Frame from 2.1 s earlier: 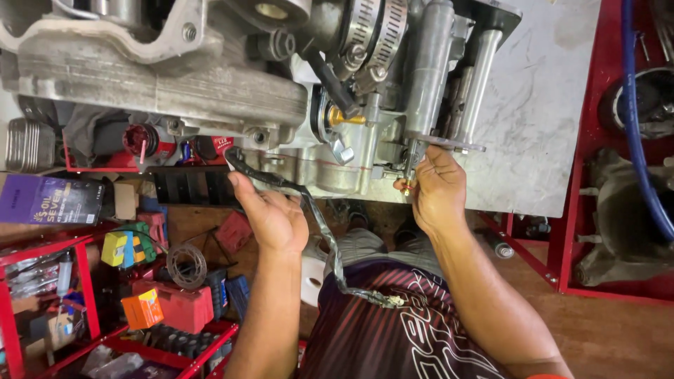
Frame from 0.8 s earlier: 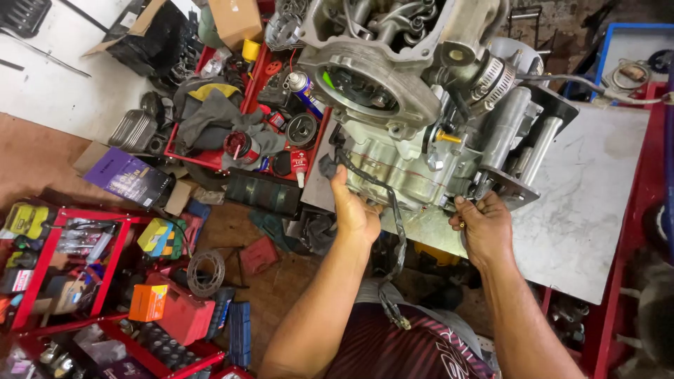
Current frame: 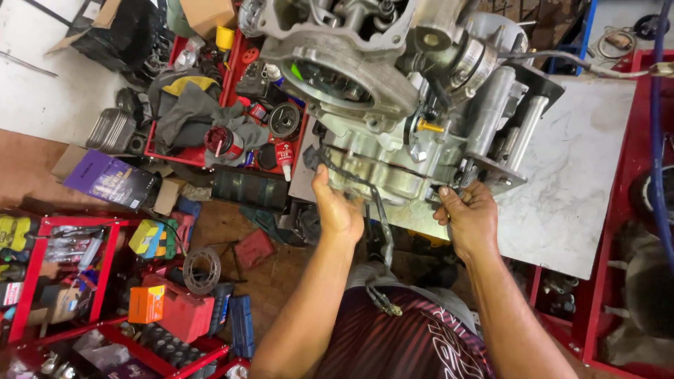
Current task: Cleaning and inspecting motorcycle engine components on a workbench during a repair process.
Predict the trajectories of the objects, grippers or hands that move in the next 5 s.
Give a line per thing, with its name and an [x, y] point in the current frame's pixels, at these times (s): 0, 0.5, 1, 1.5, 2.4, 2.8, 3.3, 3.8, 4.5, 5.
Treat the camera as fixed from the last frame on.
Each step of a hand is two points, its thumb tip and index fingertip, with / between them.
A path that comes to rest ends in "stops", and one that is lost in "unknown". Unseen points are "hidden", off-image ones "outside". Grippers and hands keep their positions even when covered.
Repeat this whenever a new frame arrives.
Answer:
silver stator cover with copper coils and wire lead: [374, 181] [371, 181] [368, 187] [368, 186] [368, 194] [370, 194] [377, 191] [388, 193] [375, 212] [364, 217]
left hand: [318, 168]/[334, 162] [318, 166]/[329, 161] [315, 163]/[316, 165] [314, 166]/[318, 164] [328, 164]/[325, 160] [312, 179]/[316, 169] [334, 185]/[316, 162] [333, 199]/[323, 148] [303, 189]/[333, 141] [298, 186]/[339, 142]
right hand: [445, 189]/[453, 189] [462, 194]/[459, 191] [459, 203]/[458, 193] [456, 200]/[456, 191] [436, 235]/[457, 201] [441, 229]/[464, 197] [410, 248]/[415, 234] [393, 234]/[404, 233] [434, 252]/[454, 245] [417, 235]/[440, 228]

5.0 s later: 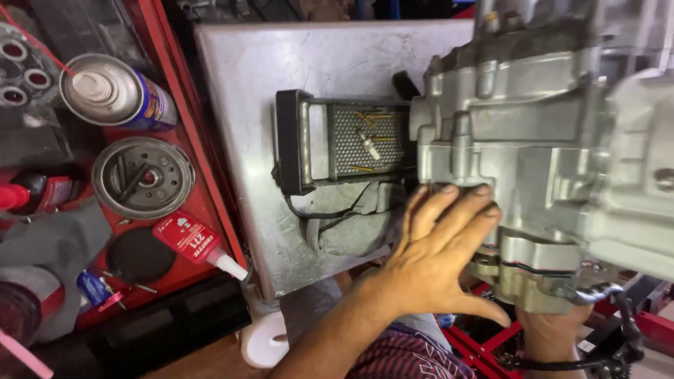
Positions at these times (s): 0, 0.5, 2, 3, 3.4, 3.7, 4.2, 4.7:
silver stator cover with copper coils and wire lead: [539, 284] [480, 259] [510, 248] [530, 252] [508, 242] [525, 257] [526, 249] [526, 249]
small grey-green rag: [353, 221] [353, 221] hidden hidden hidden hidden hidden [413, 365]
left hand: [507, 328]/[490, 215] [510, 308]/[490, 217] [457, 290]/[435, 229] [448, 294]/[426, 235] [457, 288]/[434, 229] [469, 290]/[462, 218] [355, 239]/[331, 234] [428, 345]/[415, 333]
right hand: [504, 242]/[530, 226] [506, 252]/[537, 240] [511, 221]/[515, 189] [520, 223]/[525, 179] [541, 203]/[535, 184] [515, 227]/[503, 220] [433, 323]/[427, 317] [451, 367]/[468, 319]

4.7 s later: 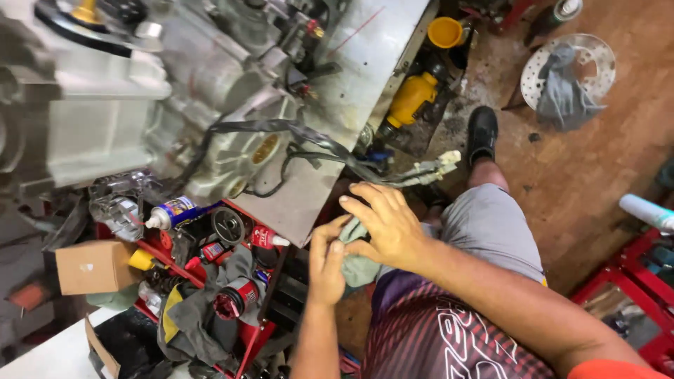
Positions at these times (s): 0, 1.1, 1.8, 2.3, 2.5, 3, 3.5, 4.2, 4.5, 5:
small grey-green rag: [358, 256] [410, 185] [284, 180] [319, 230] [312, 225] [302, 218] [283, 214] stops
black cable with blue connector: [295, 155] [295, 155] [295, 155] [288, 167] [279, 181] [268, 214] [257, 210] [258, 179] [268, 176] [281, 173]
left hand: [335, 239]/[342, 231] [380, 206]/[373, 201] [291, 204]/[271, 199] [329, 255]/[329, 247] [315, 250]/[310, 240] [296, 225]/[290, 224] [262, 211]/[254, 209] [280, 236]/[258, 225] [289, 217]/[271, 209] [240, 225]/[218, 213]
right hand: [343, 250]/[344, 198] [451, 203]/[439, 178] [402, 198]/[400, 177] [358, 181]/[361, 170] [363, 189]/[364, 177] [369, 210]/[364, 204] [340, 205]/[341, 196] [324, 178]/[325, 165] [329, 175]/[332, 158] [357, 95]/[357, 86]

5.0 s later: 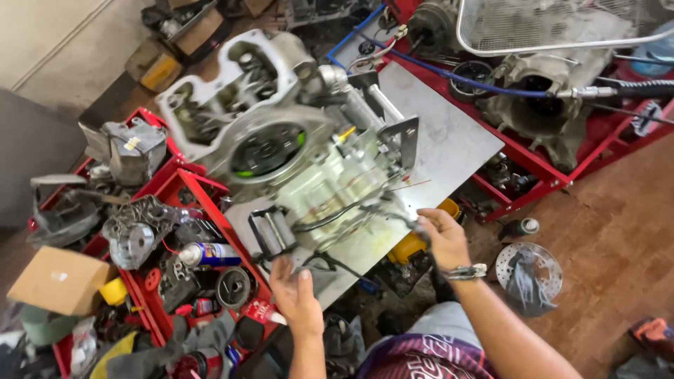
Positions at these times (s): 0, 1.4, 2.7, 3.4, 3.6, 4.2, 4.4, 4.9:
silver stator cover with copper coils and wire lead: [342, 216] [352, 205] [381, 243] [360, 277] [342, 295] outside outside [244, 368]
left hand: [302, 271]/[280, 258] [314, 214]/[301, 227] [345, 272]/[327, 269] [307, 322]/[319, 286] [289, 332]/[303, 299] outside outside outside/[224, 377]
right hand: [417, 216]/[415, 212] [400, 168]/[404, 167] [428, 198]/[429, 191] [427, 241]/[424, 227] [413, 269]/[409, 246] [321, 333]/[311, 314] [311, 344]/[303, 329] [289, 338]/[286, 323]

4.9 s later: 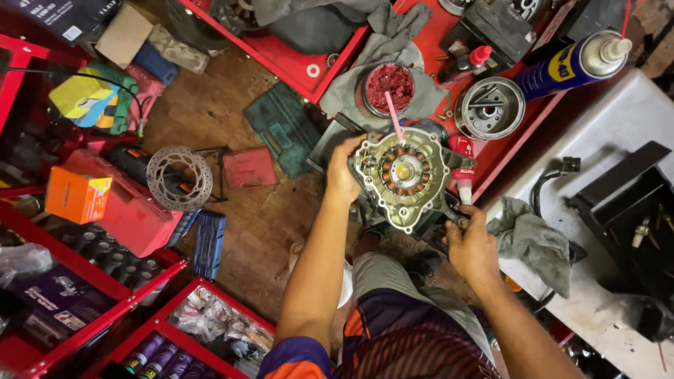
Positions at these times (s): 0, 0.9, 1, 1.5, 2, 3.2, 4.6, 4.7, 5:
silver stator cover with copper coils and wire lead: [402, 174] [386, 183] [386, 183] [387, 183] [385, 183] [399, 179] [438, 144] stops
left hand: [349, 141]/[369, 131] [346, 206]/[339, 198] [354, 211]/[347, 203] [355, 204]/[349, 202] [353, 206]/[349, 204] [329, 196]/[342, 182] [397, 177]/[390, 166] stops
right hand: [447, 224]/[459, 211] [443, 219]/[453, 212] [442, 219]/[453, 211] [441, 217]/[450, 212] [440, 219]/[449, 214] [469, 212]/[471, 202] [415, 176]/[423, 173] [415, 177]/[420, 171] [415, 175]/[416, 171]

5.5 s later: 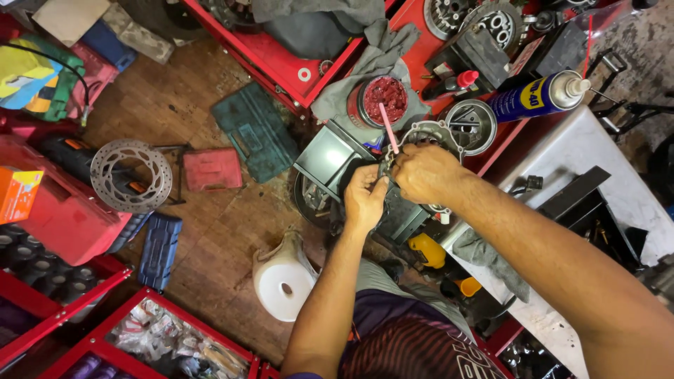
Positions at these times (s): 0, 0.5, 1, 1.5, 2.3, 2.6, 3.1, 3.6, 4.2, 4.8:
silver stator cover with copper coils and wire lead: [427, 149] [425, 152] [428, 148] [427, 149] [444, 160] stops
left hand: [385, 179]/[381, 170] [384, 179]/[380, 170] [386, 176]/[382, 166] [385, 175]/[378, 165] [602, 322]/[607, 308] outside outside outside [535, 335]/[538, 324] [511, 277]/[523, 268]
right hand: [402, 186]/[404, 178] [402, 187]/[405, 179] [401, 185]/[403, 180] [399, 179]/[408, 183] outside outside outside outside outside outside/[568, 374]

